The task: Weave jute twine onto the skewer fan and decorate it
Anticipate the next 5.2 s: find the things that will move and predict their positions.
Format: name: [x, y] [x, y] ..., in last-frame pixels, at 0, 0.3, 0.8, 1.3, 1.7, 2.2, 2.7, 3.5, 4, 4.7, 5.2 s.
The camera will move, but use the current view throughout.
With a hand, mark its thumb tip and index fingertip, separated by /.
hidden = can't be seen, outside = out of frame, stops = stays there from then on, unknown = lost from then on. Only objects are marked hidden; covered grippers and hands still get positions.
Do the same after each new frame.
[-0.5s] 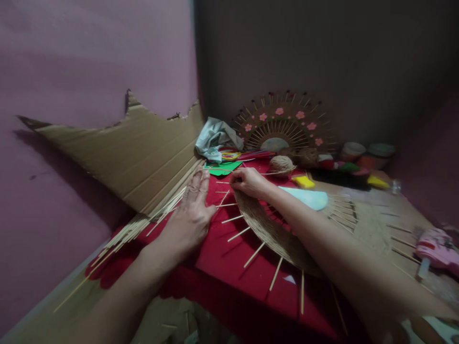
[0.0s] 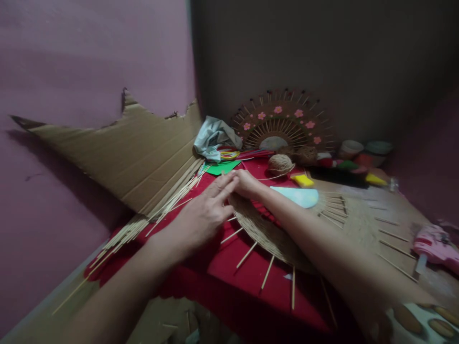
skewer fan with woven jute: [293, 226] [317, 217] [288, 226] [289, 214] [287, 217] [289, 217] [290, 221] stops
jute twine strand: [265, 179] [287, 184] [279, 228] [324, 249] [312, 247] [309, 249] [303, 249] [278, 238] [248, 237] [251, 242] [246, 233]
left hand: [229, 212]/[231, 215] [274, 236]/[286, 245] [228, 195]/[228, 193] [230, 196]/[229, 198] [226, 194]/[227, 194] [231, 207]/[233, 206] [226, 233]/[231, 229] [215, 244]/[226, 245] [211, 254]/[226, 247] [220, 248]/[219, 252] [219, 244]/[215, 251]
right hand: [224, 186]/[221, 186] [224, 190]/[216, 177] [234, 187]/[226, 185] [257, 244]/[241, 245] [260, 255]/[246, 245] [260, 260]/[245, 256] [258, 270]/[243, 264] [240, 266]/[228, 270] [233, 278]/[221, 263] [241, 273]/[240, 286] [245, 258]/[249, 270]

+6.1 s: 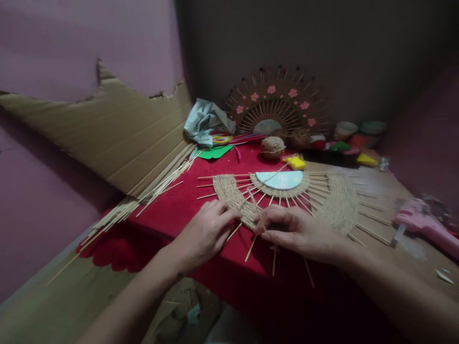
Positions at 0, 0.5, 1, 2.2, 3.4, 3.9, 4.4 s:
jute twine strand: [258, 212] [269, 216] [271, 230] [264, 236] [326, 214] [309, 213] [312, 240]
left hand: [234, 225]/[241, 221] [239, 237]/[251, 232] [239, 251]/[248, 245] [255, 240]/[245, 246] [270, 235]/[276, 235] [272, 236]/[275, 243] [281, 248]/[284, 248]
right hand: [263, 235]/[259, 239] [270, 253]/[271, 259] [272, 272]/[270, 275] [271, 282]/[263, 293] [336, 218]/[331, 221] [312, 236]/[302, 232] [324, 276]/[314, 280]

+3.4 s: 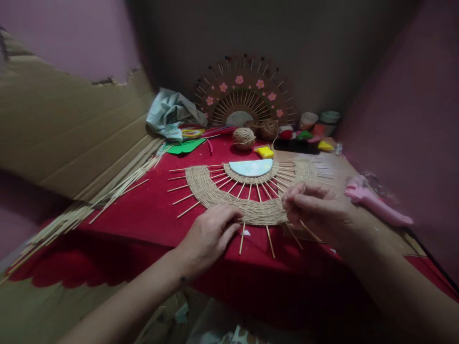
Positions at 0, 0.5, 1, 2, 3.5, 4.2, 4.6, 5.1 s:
jute twine strand: [283, 196] [273, 198] [276, 222] [280, 228] [286, 216] [281, 212] [282, 209] [283, 200]
left hand: [238, 223]/[244, 223] [240, 224]/[243, 231] [248, 234]/[252, 234] [247, 234]/[249, 234] [268, 227]/[261, 234] [268, 228]/[265, 231] [283, 234]/[286, 230] [270, 224]/[274, 213]
right hand: [289, 199]/[288, 202] [276, 219]/[268, 216] [284, 253]/[277, 258] [296, 229]/[300, 237] [296, 249]/[294, 257] [300, 249]/[297, 257] [299, 249]/[294, 251] [296, 213]/[296, 218]

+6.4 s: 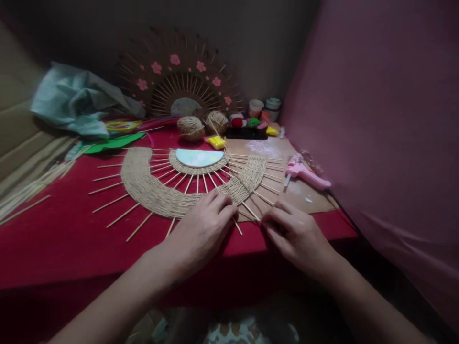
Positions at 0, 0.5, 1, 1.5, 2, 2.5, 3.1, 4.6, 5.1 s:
skewer fan with woven jute: [198, 179] [198, 179] [196, 178] [185, 183] [188, 184] [188, 183] [188, 182] [180, 187] [181, 186]
jute twine strand: [251, 203] [252, 189] [243, 180] [225, 178] [233, 194] [254, 196] [256, 195] [230, 186] [243, 186]
left hand: [234, 219]/[237, 218] [230, 216]/[236, 209] [209, 212]/[218, 197] [193, 216]/[193, 205] [226, 215]/[231, 214] [229, 218]/[232, 216] [230, 216]/[232, 214] [190, 220]/[200, 209] [231, 222]/[238, 221]
right hand: [267, 222]/[262, 226] [264, 192]/[264, 198] [255, 190]/[252, 194] [233, 201]/[230, 206] [241, 202]/[240, 206] [266, 214]/[264, 220] [270, 209]/[269, 216] [236, 209]/[235, 215] [259, 201]/[254, 207]

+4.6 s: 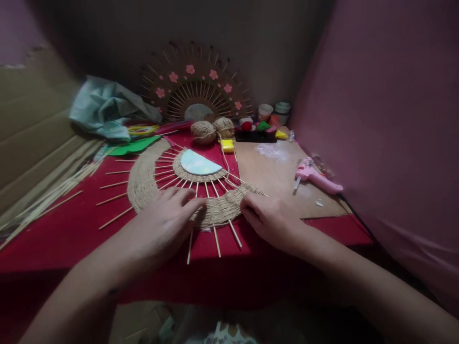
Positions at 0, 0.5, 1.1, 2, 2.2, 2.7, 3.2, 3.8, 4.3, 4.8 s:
skewer fan with woven jute: [194, 186] [194, 185] [194, 186] [192, 185] [192, 185] [193, 185] [193, 180] [194, 179] [196, 171] [193, 172]
jute twine strand: [240, 187] [253, 188] [265, 184] [266, 180] [267, 172] [267, 165] [269, 164] [264, 168] [269, 172] [265, 181]
left hand: [202, 217]/[211, 208] [240, 222]/[247, 221] [240, 224]/[257, 208] [239, 224]/[257, 210] [239, 223]/[257, 211] [239, 223]/[256, 212] [239, 185]/[246, 180] [267, 186]/[263, 184] [270, 176]/[267, 176] [265, 175]/[272, 178]
right hand: [246, 209]/[245, 215] [268, 202]/[263, 208] [283, 200]/[282, 207] [290, 200]/[286, 207] [285, 194]/[282, 195] [272, 184]/[267, 188] [270, 188]/[266, 191] [270, 187]/[267, 190] [274, 178]/[272, 176] [268, 188]/[262, 191]

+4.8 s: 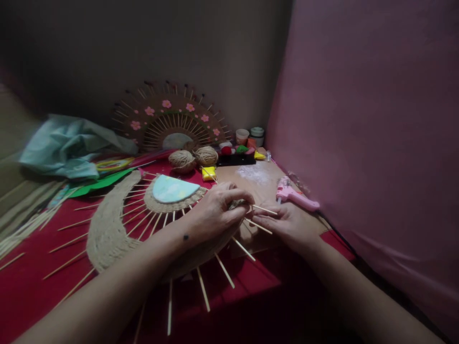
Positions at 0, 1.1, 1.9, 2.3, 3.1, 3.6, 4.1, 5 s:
skewer fan with woven jute: [171, 214] [165, 215] [165, 217] [167, 216] [166, 223] [166, 227] [162, 231] [168, 237]
jute twine strand: [247, 212] [261, 238] [253, 226] [242, 248] [239, 202] [239, 189] [234, 204] [185, 290]
left hand: [246, 206]/[254, 208] [241, 197]/[252, 195] [241, 199]/[252, 197] [244, 201]/[251, 201] [241, 234]/[243, 230] [216, 239]/[213, 247] [197, 243]/[195, 254] [178, 306]/[174, 327]
right hand: [251, 220]/[246, 222] [283, 273]/[265, 260] [277, 256]/[266, 259] [249, 290]/[243, 295] [243, 218]/[249, 220] [249, 198]/[247, 202] [229, 250]/[220, 257] [211, 273]/[197, 290]

